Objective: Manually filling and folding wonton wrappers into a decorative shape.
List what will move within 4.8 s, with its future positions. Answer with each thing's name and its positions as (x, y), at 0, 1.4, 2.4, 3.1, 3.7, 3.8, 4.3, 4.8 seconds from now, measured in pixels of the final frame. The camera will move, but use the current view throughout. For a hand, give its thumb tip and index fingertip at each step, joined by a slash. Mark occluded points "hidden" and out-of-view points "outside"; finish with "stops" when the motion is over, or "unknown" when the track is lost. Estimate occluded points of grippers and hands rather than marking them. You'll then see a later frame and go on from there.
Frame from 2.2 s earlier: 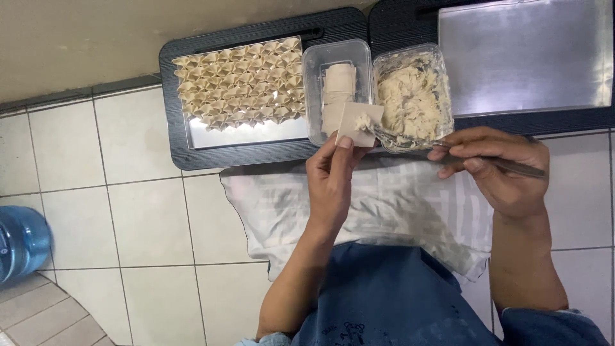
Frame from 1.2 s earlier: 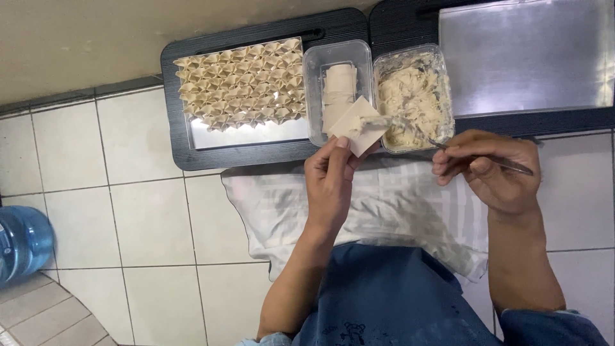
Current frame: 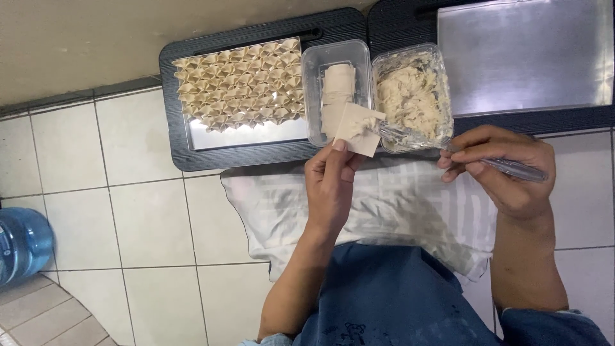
square wonton wrapper: (360, 130) (369, 139) (359, 131) stops
metal fork: (461, 153) (459, 148) (456, 154) (448, 163) (454, 154) (465, 152) (465, 147) (449, 165)
left hand: (339, 145)/(364, 143) (341, 142)/(357, 164) (331, 140)/(358, 145) (336, 139)/(362, 137) (330, 140)/(357, 134) stops
right hand: (468, 164)/(458, 160) (485, 155)/(471, 150) (476, 165)/(463, 159) (469, 176)/(450, 155) (477, 160)/(459, 148) (486, 157)/(468, 147) (472, 158)/(466, 139) (455, 177)/(449, 164)

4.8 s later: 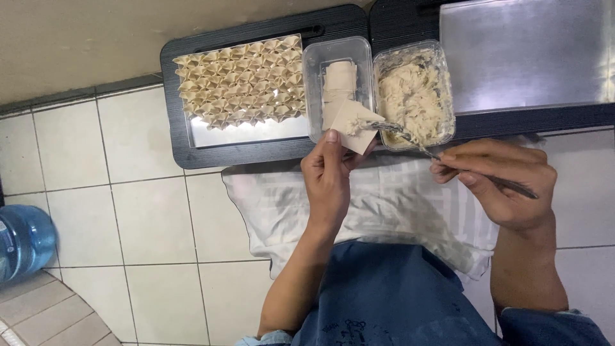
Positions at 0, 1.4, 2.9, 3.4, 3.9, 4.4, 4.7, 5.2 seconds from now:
square wonton wrapper: (357, 127) (341, 134) (364, 143) (359, 143) (357, 143) (359, 144) (364, 140) (364, 148)
metal fork: (450, 163) (459, 123) (456, 130) stops
left hand: (331, 135)/(358, 130) (317, 133)/(334, 149) (375, 163)/(374, 134) (369, 154)/(372, 141) (364, 152)/(367, 144) (368, 152)/(370, 146) (357, 157)/(354, 136) (357, 160)/(342, 158)
right hand: (456, 175)/(449, 162) (499, 124)/(481, 106) (375, 139)/(383, 135) (372, 135)/(381, 133) (364, 141)/(369, 132) (369, 137)/(371, 125) (376, 133)/(378, 117) (376, 147)/(381, 131)

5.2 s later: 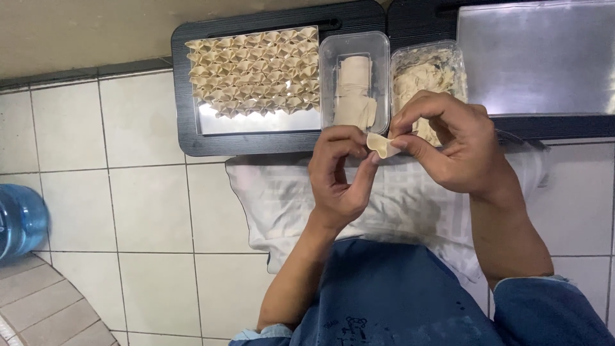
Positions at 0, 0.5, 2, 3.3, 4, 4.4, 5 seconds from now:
square wonton wrapper: (384, 145) (384, 146) (379, 140) (378, 149) (373, 152) (374, 156) (375, 161)
left hand: (376, 157)/(363, 153) (381, 160)/(379, 150) (367, 152)/(364, 143) (371, 159)/(371, 149) (367, 161)/(367, 149) (371, 167)/(370, 152) (374, 165)/(371, 155)
right hand: (396, 144)/(405, 128) (390, 145)/(402, 134) (397, 153)/(395, 138) (394, 157)/(392, 152) (380, 162)/(398, 137) (382, 159)/(399, 141) (379, 161)/(390, 141)

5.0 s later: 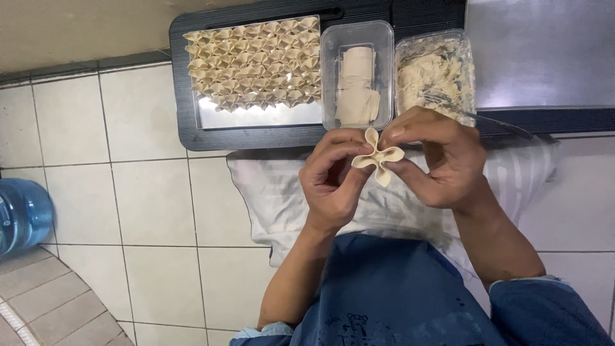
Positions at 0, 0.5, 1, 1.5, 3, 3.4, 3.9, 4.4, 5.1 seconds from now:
square wonton wrapper: (378, 157) (382, 158) (383, 163) (384, 164) (373, 163) (353, 165) (252, 156) (203, 131) (190, 100)
left hand: (377, 161)/(374, 151) (381, 163)/(376, 154) (381, 167)/(376, 158) (383, 169)/(376, 160) (369, 164)/(364, 158) (352, 167)/(349, 160) (257, 155)/(255, 150) (204, 158)/(198, 144) (215, 160)/(217, 149)
right hand: (382, 157)/(393, 137) (386, 153)/(399, 136) (388, 153)/(401, 134) (388, 160)/(405, 134) (378, 154)/(394, 130) (359, 158)/(374, 138) (262, 158)/(258, 138) (213, 124)/(213, 120) (197, 97)/(199, 98)

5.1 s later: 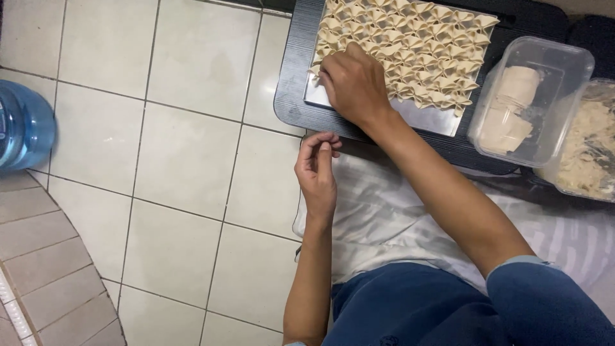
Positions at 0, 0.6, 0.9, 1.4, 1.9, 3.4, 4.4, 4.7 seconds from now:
left hand: (327, 145)/(333, 135) (327, 147)/(333, 137) (329, 147)/(335, 137) (337, 146)/(342, 137) (343, 149)/(349, 139) (467, 152)/(480, 143) (480, 149)/(488, 146) (476, 151)/(488, 146)
right hand: (324, 70)/(328, 73) (316, 80)/(325, 47) (319, 77)/(326, 39) (345, 87)/(355, 35) (346, 91)/(364, 36) (484, 153)/(495, 144) (491, 150)/(503, 144) (489, 153)/(504, 144)

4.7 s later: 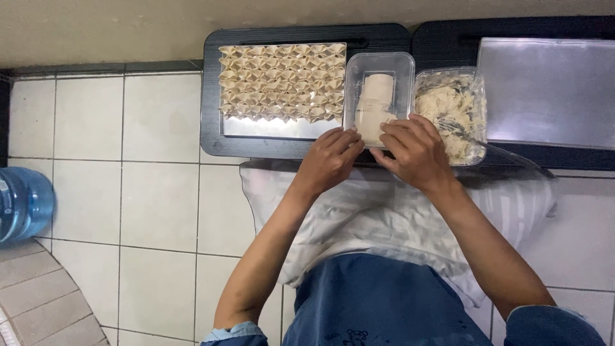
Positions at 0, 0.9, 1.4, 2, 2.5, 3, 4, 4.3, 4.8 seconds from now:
left hand: (359, 146)/(366, 140) (353, 145)/(358, 138) (354, 143)/(359, 139) (384, 146)/(384, 144) (384, 147)/(384, 143) (391, 147)/(389, 147) (390, 153)/(388, 153) (382, 153)/(381, 151) (360, 156)/(369, 151)
right hand: (376, 145)/(383, 136) (398, 142)/(397, 131) (403, 141)/(403, 131) (400, 147)/(400, 137) (401, 148)/(400, 138) (398, 151)/(398, 124) (399, 159)/(396, 143) (400, 155)/(397, 149) (375, 153)/(369, 143)

